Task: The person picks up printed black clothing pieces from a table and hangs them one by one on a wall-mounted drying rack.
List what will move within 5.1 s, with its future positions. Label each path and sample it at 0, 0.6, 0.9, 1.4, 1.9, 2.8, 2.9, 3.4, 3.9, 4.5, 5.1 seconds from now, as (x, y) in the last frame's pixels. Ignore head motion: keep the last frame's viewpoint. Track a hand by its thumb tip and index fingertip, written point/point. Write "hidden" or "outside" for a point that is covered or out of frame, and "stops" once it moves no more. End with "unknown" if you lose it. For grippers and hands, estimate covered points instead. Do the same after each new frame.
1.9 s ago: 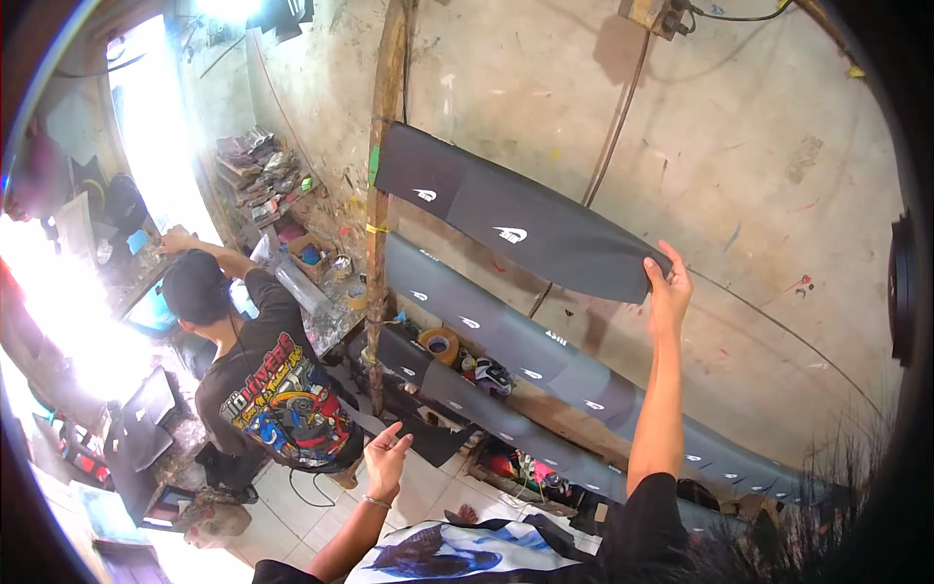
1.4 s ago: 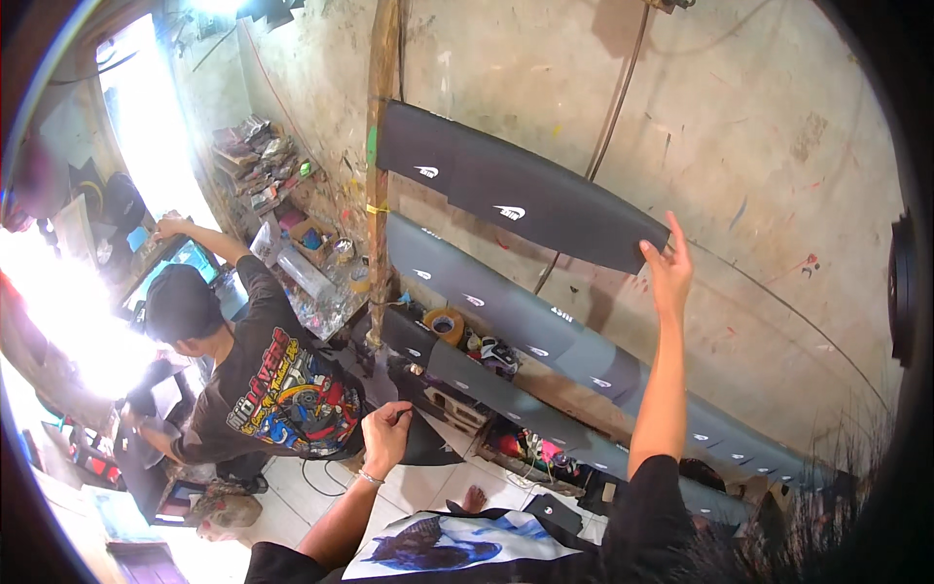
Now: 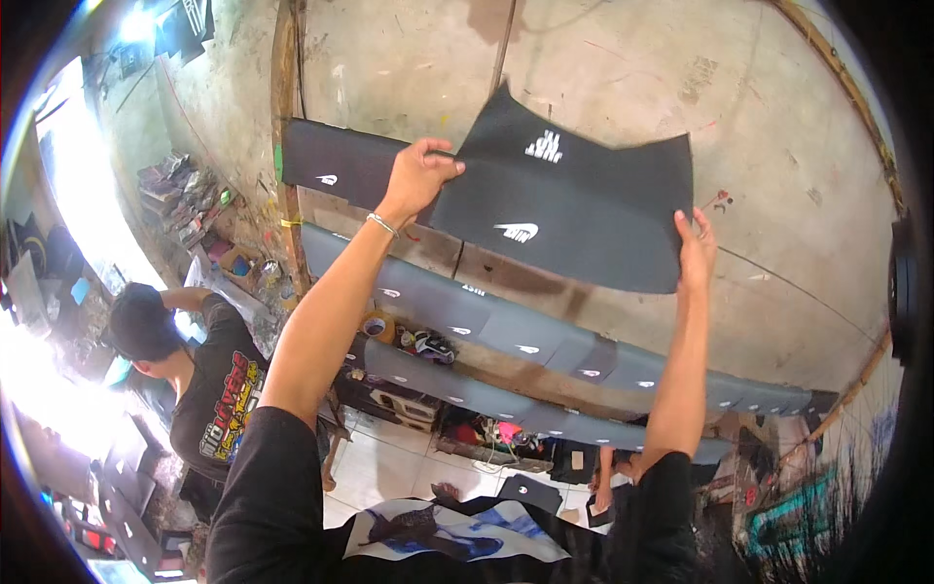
black printed fabric piece: (562, 197) (547, 216) (523, 221) stops
black printed fabric piece: hidden hidden hidden (125, 467) (125, 467) (98, 482) (100, 495) (125, 559) outside outside outside
black printed fabric piece: hidden hidden hidden (126, 534) (126, 534) (124, 532) (128, 533) (88, 522) (154, 561) outside (348, 528)
left hand: (457, 167)/(447, 150) (418, 228)/(400, 218) (359, 457)/(354, 455) outside outside (140, 549)/(137, 553) (141, 545)/(139, 548) (106, 527)/(103, 528) (138, 547)/(132, 531) (282, 565)/(285, 560) (335, 500)/(327, 487)
right hand: (677, 211)/(682, 202) (644, 213)/(645, 206) (606, 297)/(613, 284) (305, 559)/(301, 553) (183, 524)/(188, 528) (122, 483)/(127, 470) (128, 500)/(134, 489) (178, 579)/(178, 575) outside outside (690, 535)/(695, 541)

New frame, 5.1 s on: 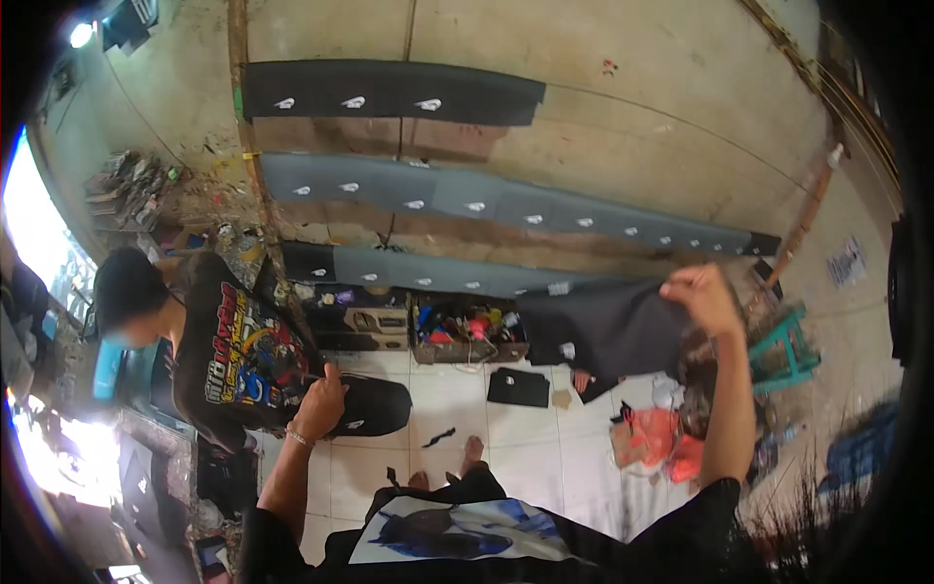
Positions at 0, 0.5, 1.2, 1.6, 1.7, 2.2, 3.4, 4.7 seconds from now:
black printed fabric piece: (606, 328) (567, 50) (564, 90) stops
black printed fabric piece: (368, 406) (392, 350) (431, 324) (451, 314) (445, 325) (501, 282) (588, 130) hidden
left hand: (348, 387)/(338, 374) (357, 345)/(346, 337) (394, 325)/(383, 315) (402, 309)/(396, 281) (390, 315)/(380, 284) (407, 278)/(385, 259) (489, 181)/(475, 169) outside
right hand: (674, 292)/(682, 300) (642, 57)/(636, 58) (604, 102)/(605, 88) (510, 274)/(505, 279) (471, 317)/(461, 319) (583, 258)/(583, 238) (662, 130)/(660, 123) (224, 530)/(227, 532)

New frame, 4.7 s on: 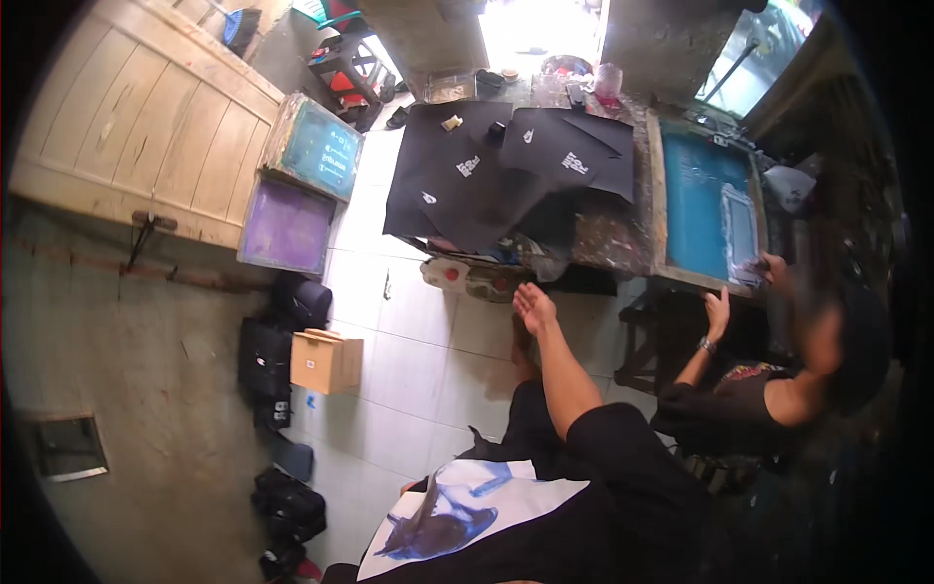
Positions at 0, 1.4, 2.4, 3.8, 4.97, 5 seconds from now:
black printed fabric piece: (562, 168) (553, 274) outside hidden hidden hidden
black printed fabric piece: (455, 187) (476, 201) (493, 425) outside outside outside
left hand: (427, 481)/(424, 480) (445, 176)/(432, 164) (564, 366)/(588, 359) outside outside outside
right hand: (532, 286)/(527, 284) (594, 346)/(607, 342) outside unknown

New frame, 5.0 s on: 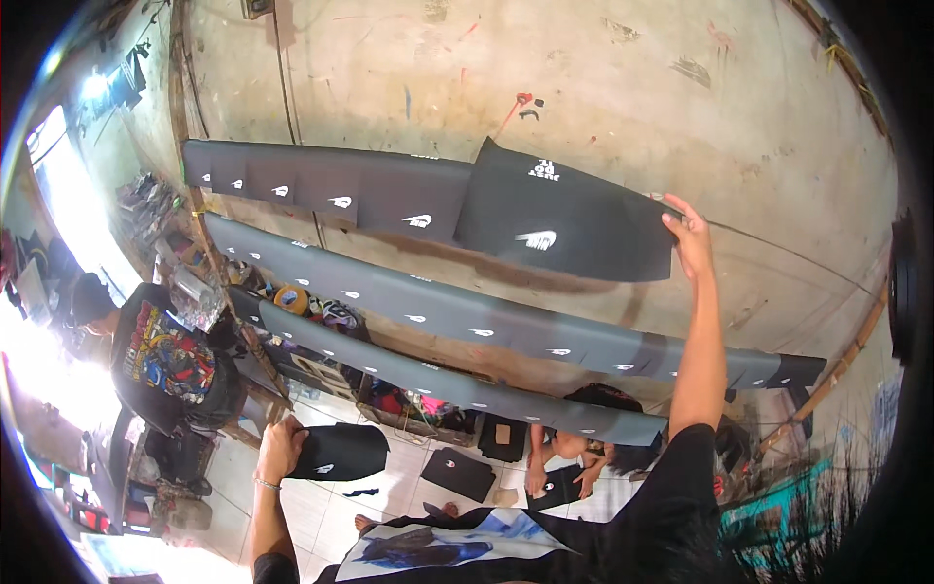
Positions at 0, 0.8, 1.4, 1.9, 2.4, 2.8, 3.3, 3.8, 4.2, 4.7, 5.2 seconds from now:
black printed fabric piece: (562, 216) (575, 221) (582, 216) (584, 213) (589, 229) (584, 224) (571, 221) (531, 225) stops
black printed fabric piece: (339, 451) (368, 458) (419, 422) (468, 309) (463, 302) (455, 299) (387, 360) (327, 413) (311, 431) (356, 456) (287, 474)
left hand: (305, 432)/(301, 431) (341, 428)/(344, 419) (388, 394)/(397, 393) (482, 241)/(475, 261) (480, 226)/(479, 240) (465, 228)/(459, 240) (380, 304)/(378, 305) (317, 360)/(316, 351) (282, 379)/(284, 370) (266, 452)/(265, 439) (204, 456)/(203, 432)
right hand: (667, 216)/(667, 197) (686, 195)/(683, 187) (693, 195)/(690, 191) (697, 189)/(694, 185) (698, 214)/(694, 195) (689, 204)/(687, 194) (670, 207)/(671, 192) (684, 231)/(690, 217) (395, 457)/(362, 477) (427, 421)/(427, 421) (371, 469)/(371, 441)

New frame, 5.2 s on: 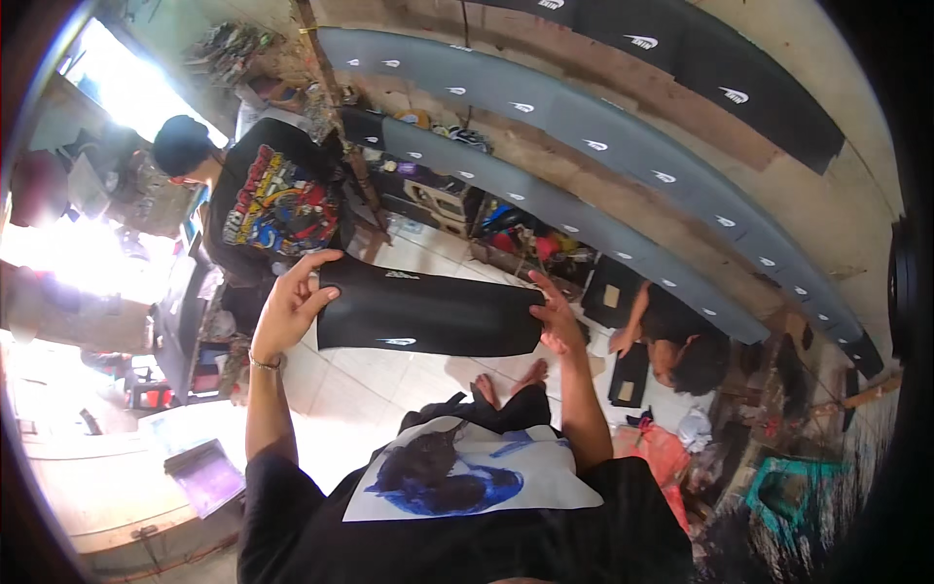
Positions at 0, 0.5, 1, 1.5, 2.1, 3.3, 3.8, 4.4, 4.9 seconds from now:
black printed fabric piece: (430, 311) (565, 286) (835, 114) (797, 148) (802, 148) hidden hidden hidden hidden
black printed fabric piece: hidden hidden hidden hidden hidden (177, 320) (177, 320) (132, 343) (165, 332)
left hand: (342, 292)/(342, 259) (474, 238)/(457, 242) (802, 59)/(781, 27) (781, 72)/(765, 43) (585, 211)/(569, 203) (343, 498)/(350, 497) (321, 496)/(328, 500) (175, 405)/(181, 400) (182, 376)/(185, 366)
right hand: (541, 306)/(538, 275) (692, 307)/(691, 295) unknown

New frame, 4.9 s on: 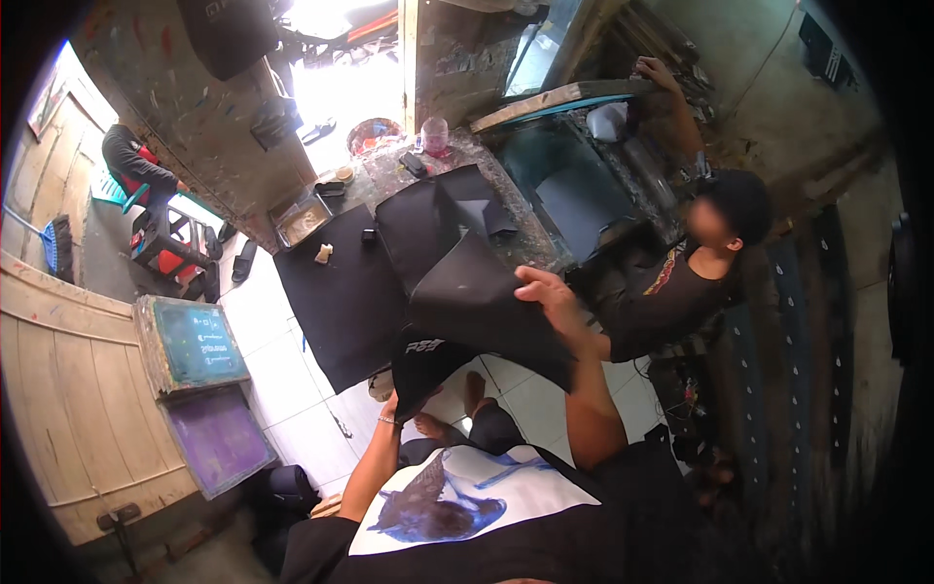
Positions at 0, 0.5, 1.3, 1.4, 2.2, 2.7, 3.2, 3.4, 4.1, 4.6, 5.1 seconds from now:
black printed fabric piece: (474, 314) (478, 309) (333, 393) (327, 388) (464, 433) (603, 483) (658, 480) (666, 474) (721, 475) (720, 470) (716, 483)
gray printed fabric piece: (479, 216) (479, 216) (454, 261) (458, 273) (713, 553) outside outside outside (818, 536) (848, 479) (839, 483)
left hand: (434, 383)/(436, 365) (398, 340)/(403, 346) (267, 393)/(262, 381) (263, 402)/(257, 387) (467, 415)/(487, 402) (637, 471)/(647, 468) (686, 465)/(692, 461) (692, 461)/(695, 458) (735, 470)/(739, 466) (736, 463)/(739, 458) (733, 479)/(736, 475)
right hand: (528, 287)/(523, 282) (551, 258)/(552, 256) (459, 319)/(470, 331) (464, 331)/(475, 339) (695, 494)/(715, 485) outside outside outside unknown

